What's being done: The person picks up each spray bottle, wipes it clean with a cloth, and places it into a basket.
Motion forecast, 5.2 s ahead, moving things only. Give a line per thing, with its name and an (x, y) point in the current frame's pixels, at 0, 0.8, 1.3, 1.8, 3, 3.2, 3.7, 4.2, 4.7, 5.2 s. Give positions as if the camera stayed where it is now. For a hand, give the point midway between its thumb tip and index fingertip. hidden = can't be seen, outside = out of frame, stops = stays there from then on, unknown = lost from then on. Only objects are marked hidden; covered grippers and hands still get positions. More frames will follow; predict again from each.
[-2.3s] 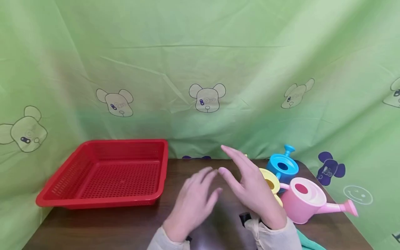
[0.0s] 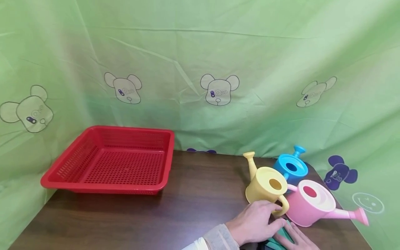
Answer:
yellow watering can: (267, 187) (269, 187) (264, 184) (251, 175) (191, 141) (190, 141) (192, 141) (193, 141) (196, 145) (181, 136)
green and black cloth: (279, 240) (279, 240) (279, 240) (279, 240) (279, 243) (281, 244) (278, 240) (270, 215) (255, 183) (243, 149)
left hand: (290, 219) (295, 215) (283, 207) (258, 183) (194, 149) (194, 149) (195, 149) (193, 149) (176, 149) (159, 141)
right hand: outside (281, 249) (276, 249) (271, 249) (284, 249) outside (291, 244) (283, 214) (269, 185) (259, 151)

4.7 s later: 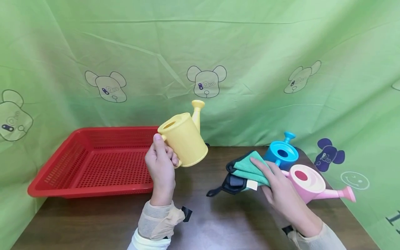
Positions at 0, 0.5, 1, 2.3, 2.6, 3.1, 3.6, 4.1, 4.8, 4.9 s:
yellow watering can: (184, 140) (168, 132) (171, 134) (180, 127) (180, 129) (192, 133) (185, 131) (187, 131) stops
green and black cloth: (246, 172) (232, 140) (232, 123) (203, 134) (204, 136) (217, 133) (208, 135) (212, 136) (216, 137) (216, 137)
left hand: (166, 145) (148, 138) (154, 136) (190, 140) (196, 138) (194, 145) (194, 144) (199, 145) (204, 146) (204, 146)
right hand: (262, 172) (250, 140) (245, 125) (209, 141) (203, 142) (224, 132) (205, 139) (209, 139) (212, 137) (212, 135)

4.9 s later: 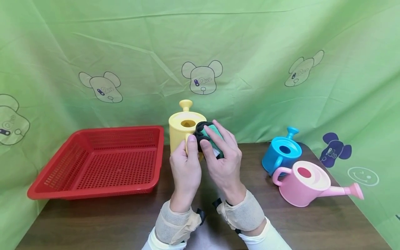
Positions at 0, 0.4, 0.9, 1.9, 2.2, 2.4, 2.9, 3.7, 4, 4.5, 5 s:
yellow watering can: (184, 131) (186, 132) (181, 132) (173, 131) (172, 129) (171, 128) (180, 132) (191, 137) (191, 136) (186, 134) (177, 131)
green and black cloth: (208, 137) (208, 137) (204, 141) (202, 145) (202, 144) (201, 145) (212, 136) (222, 133) (221, 133) (216, 136) (210, 139)
left hand: (200, 146) (200, 146) (191, 145) (176, 143) (173, 142) (170, 143) (177, 144) (180, 147) (180, 146) (174, 145) (167, 144)
right hand: (207, 134) (207, 136) (202, 139) (200, 146) (200, 146) (200, 147) (212, 135) (225, 130) (224, 129) (218, 132) (210, 137)

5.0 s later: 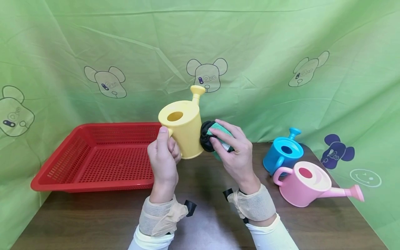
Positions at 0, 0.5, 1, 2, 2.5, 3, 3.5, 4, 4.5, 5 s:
yellow watering can: (182, 128) (172, 124) (171, 122) (198, 133) (199, 134) (197, 133) (194, 131) (189, 128) (184, 125) (193, 128)
green and black cloth: (214, 137) (210, 140) (214, 137) (232, 129) (231, 130) (230, 131) (226, 132) (222, 134) (219, 139) (223, 136)
left hand: (171, 140) (159, 142) (156, 143) (180, 147) (182, 148) (179, 148) (177, 147) (173, 146) (168, 146) (177, 149)
right hand: (214, 135) (210, 140) (215, 135) (237, 124) (236, 125) (233, 126) (229, 127) (223, 131) (219, 134) (223, 131)

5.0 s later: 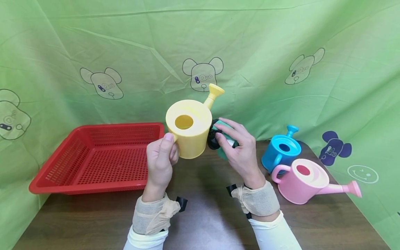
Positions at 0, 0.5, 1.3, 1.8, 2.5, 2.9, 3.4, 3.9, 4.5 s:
yellow watering can: (189, 128) (193, 130) (181, 126) (177, 125) (199, 132) (206, 134) (215, 136) (215, 135) (211, 134)
green and black cloth: (220, 135) (224, 133) (216, 138) (213, 139) (239, 128) (244, 128) (249, 126) (248, 126) (243, 130)
left hand: (173, 149) (176, 149) (165, 146) (161, 145) (180, 153) (187, 155) (196, 158) (196, 159) (192, 159)
right hand: (220, 130) (224, 128) (216, 133) (214, 135) (249, 118) (257, 116) (260, 117) (258, 116) (251, 116)

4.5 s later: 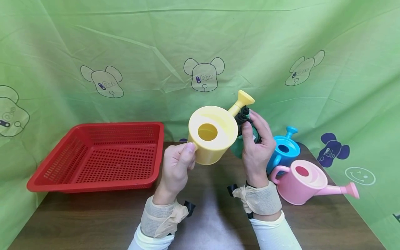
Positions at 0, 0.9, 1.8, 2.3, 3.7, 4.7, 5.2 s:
yellow watering can: (212, 134) (205, 131) (198, 130) (197, 130) (202, 135) stops
green and black cloth: (243, 130) (235, 131) (228, 133) (228, 134) (236, 131) (242, 130) (243, 130)
left hand: (193, 158) (185, 155) (178, 152) (175, 153) (176, 155) (181, 155) (182, 154)
right hand: (252, 116) (242, 120) (233, 124) (232, 124) (244, 121) (254, 117) (257, 117)

